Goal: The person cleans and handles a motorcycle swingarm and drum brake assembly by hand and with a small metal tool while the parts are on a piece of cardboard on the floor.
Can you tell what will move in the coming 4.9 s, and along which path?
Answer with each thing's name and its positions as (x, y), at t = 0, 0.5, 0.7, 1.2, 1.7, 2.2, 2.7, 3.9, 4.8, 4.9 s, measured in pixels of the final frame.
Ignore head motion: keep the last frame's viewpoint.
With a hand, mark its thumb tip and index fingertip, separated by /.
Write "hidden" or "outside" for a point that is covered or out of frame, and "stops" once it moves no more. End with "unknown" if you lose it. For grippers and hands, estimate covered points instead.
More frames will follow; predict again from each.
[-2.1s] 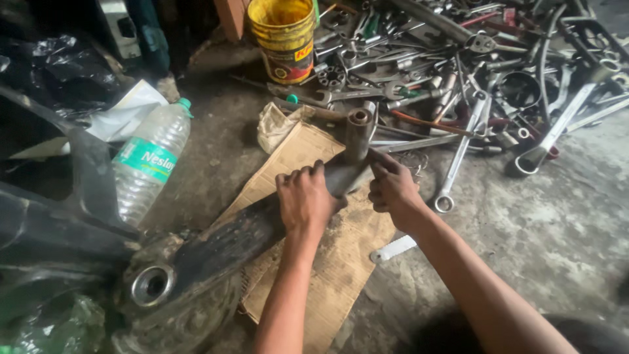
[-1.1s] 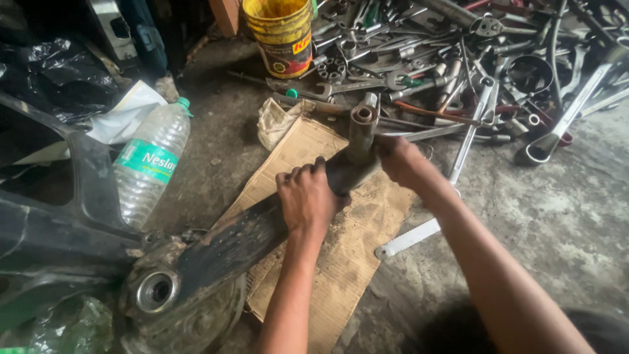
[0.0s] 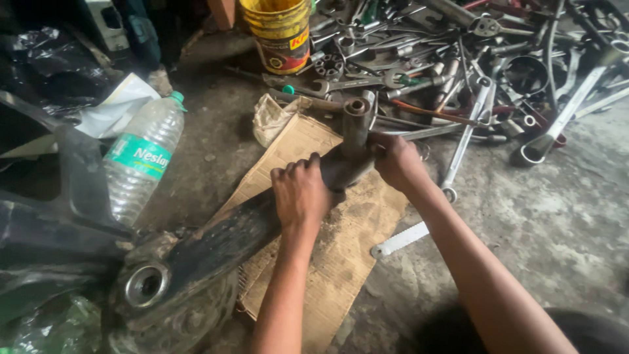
small flat metal scraper tool: (374, 148) hidden hidden hidden (379, 145) (378, 150) (371, 156) hidden (374, 157) (365, 166)
right hand: (374, 146)/(365, 138) (379, 144)/(364, 140) (377, 144)/(367, 142) (384, 148)/(373, 146) (380, 139)/(377, 136) (372, 142)/(372, 150) (371, 152)/(372, 156) (359, 155)/(359, 162) (381, 145)/(382, 143) (374, 155)/(379, 150)

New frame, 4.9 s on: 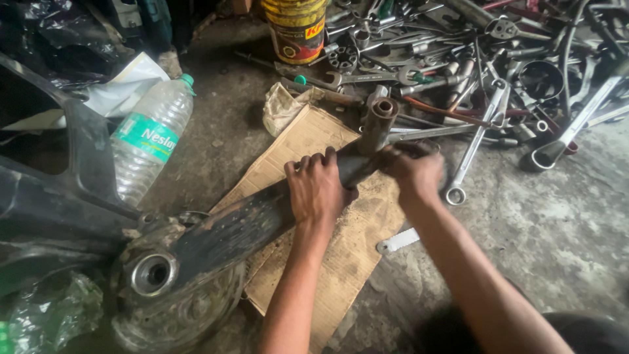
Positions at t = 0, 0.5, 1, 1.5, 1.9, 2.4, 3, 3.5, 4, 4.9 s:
small flat metal scraper tool: (378, 160) (376, 161) (372, 165) (378, 159) (384, 157) (376, 164) (386, 158) (372, 166) (387, 158) (391, 152)
left hand: (345, 188)/(330, 153) (336, 180)/(329, 148) (332, 172)/(331, 143) (345, 192)/(329, 158) (329, 177)/(329, 150) (342, 182)/(332, 152) (335, 177)/(332, 152) (350, 190)/(330, 155) (331, 173)/(334, 151) (354, 197)/(330, 156)
right hand: (388, 150)/(393, 145) (391, 148)/(396, 145) (380, 157)/(394, 154) (392, 150)/(402, 151) (398, 148)/(410, 150) (386, 156)/(398, 150) (396, 151)/(404, 144) (381, 158)/(390, 152) (401, 149)/(420, 140) (390, 157)/(394, 156)

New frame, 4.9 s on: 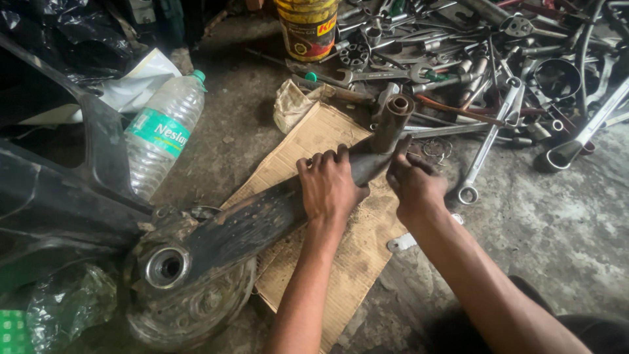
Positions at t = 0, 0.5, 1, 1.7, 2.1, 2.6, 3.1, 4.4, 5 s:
small flat metal scraper tool: (402, 150) (403, 147) (410, 140) (406, 142) (364, 150) (379, 152) (375, 155) (372, 149) (375, 155)
left hand: (365, 194)/(341, 153) (365, 191)/(342, 147) (359, 189)/(343, 151) (356, 187)/(342, 151) (349, 177)/(341, 153) (342, 174)/(338, 150) (341, 179)/(343, 148) (347, 195)/(336, 157) (330, 176)/(332, 153)
right hand: (402, 156)/(405, 154) (394, 157)/(405, 151) (404, 146)/(409, 139) (404, 145)/(410, 143) (377, 168)/(376, 161) (395, 165)/(376, 148) (397, 164)/(369, 151) (402, 162)/(368, 143) (401, 181)/(373, 153)

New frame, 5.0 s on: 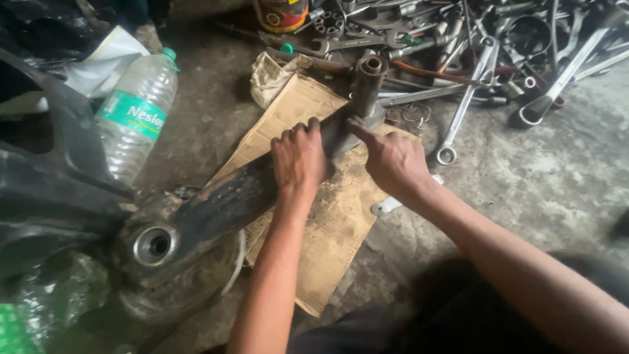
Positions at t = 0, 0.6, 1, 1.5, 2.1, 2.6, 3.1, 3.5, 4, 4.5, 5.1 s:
small flat metal scraper tool: (353, 122) (347, 118) (350, 114) (372, 121) (367, 119) (365, 129) (344, 114) (356, 119) (345, 108) (344, 110) (356, 119)
left hand: (312, 147)/(312, 124) (318, 143)/(316, 122) (316, 142)/(316, 119) (325, 161)/(314, 123) (314, 154)/(312, 116) (321, 153)/(315, 120) (313, 151)/(312, 116) (327, 164)/(314, 124) stops
right hand: (380, 145)/(351, 120) (374, 138)/(347, 115) (371, 136)/(349, 111) (409, 130)/(382, 110) (371, 118)/(366, 116) (371, 129)/(372, 121) (362, 120)/(366, 113) (368, 122)/(374, 119) (356, 119)/(363, 114) (359, 122)/(369, 120) (368, 127)/(380, 124)

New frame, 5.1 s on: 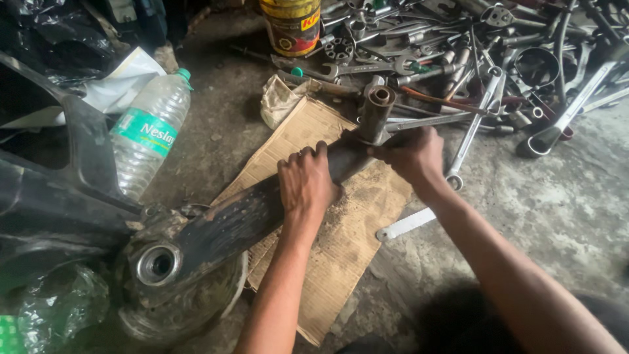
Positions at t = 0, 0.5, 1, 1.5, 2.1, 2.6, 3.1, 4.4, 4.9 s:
small flat metal scraper tool: (363, 144) (355, 137) (351, 136) (372, 141) (366, 142) (360, 148) (363, 146) (348, 144) (360, 140)
left hand: (329, 187)/(319, 144) (329, 184)/(320, 148) (324, 168)/(322, 136) (322, 176)/(317, 145) (326, 187)/(313, 143) (334, 187)/(321, 148) (333, 182)/(324, 149) (336, 180)/(326, 157) (342, 185)/(325, 150)
right hand: (375, 152)/(386, 149) (368, 146)/(381, 152) (363, 145)/(377, 131) (373, 146)/(390, 137) (380, 141)/(385, 136) (380, 144)/(377, 137) (385, 146)/(388, 138) (373, 149)/(371, 138) (382, 144)/(375, 136)

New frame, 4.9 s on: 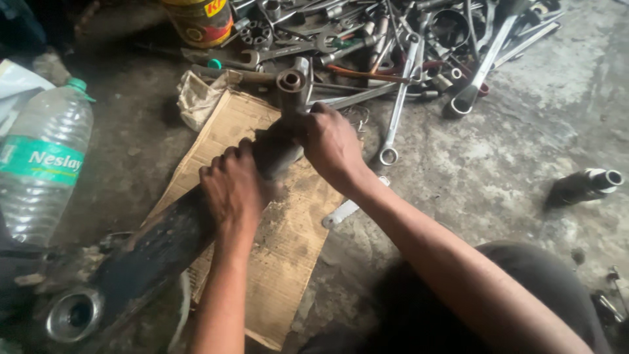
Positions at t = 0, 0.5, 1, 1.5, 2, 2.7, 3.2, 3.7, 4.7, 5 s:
small flat metal scraper tool: (279, 133) (291, 136) (289, 136) (286, 134) (277, 132) (280, 132) (284, 137) (346, 139) (278, 115) (272, 114)
left hand: (272, 181)/(246, 147) (264, 182)/(247, 144) (264, 183)/(245, 145) (266, 180)/(248, 144) (273, 186)/(254, 154) (272, 185)/(248, 160) (265, 183)/(249, 153) (276, 189)/(243, 152) (279, 127)/(272, 123) (278, 112)/(280, 110)
right hand: (302, 134)/(294, 126) (312, 133)/(307, 129) (318, 151)/(300, 138) (308, 152)/(293, 143) (302, 147)/(286, 137) (304, 144)/(282, 132) (311, 141)/(287, 136) (363, 128)/(353, 134) (282, 102)/(286, 67) (287, 100)/(288, 70)

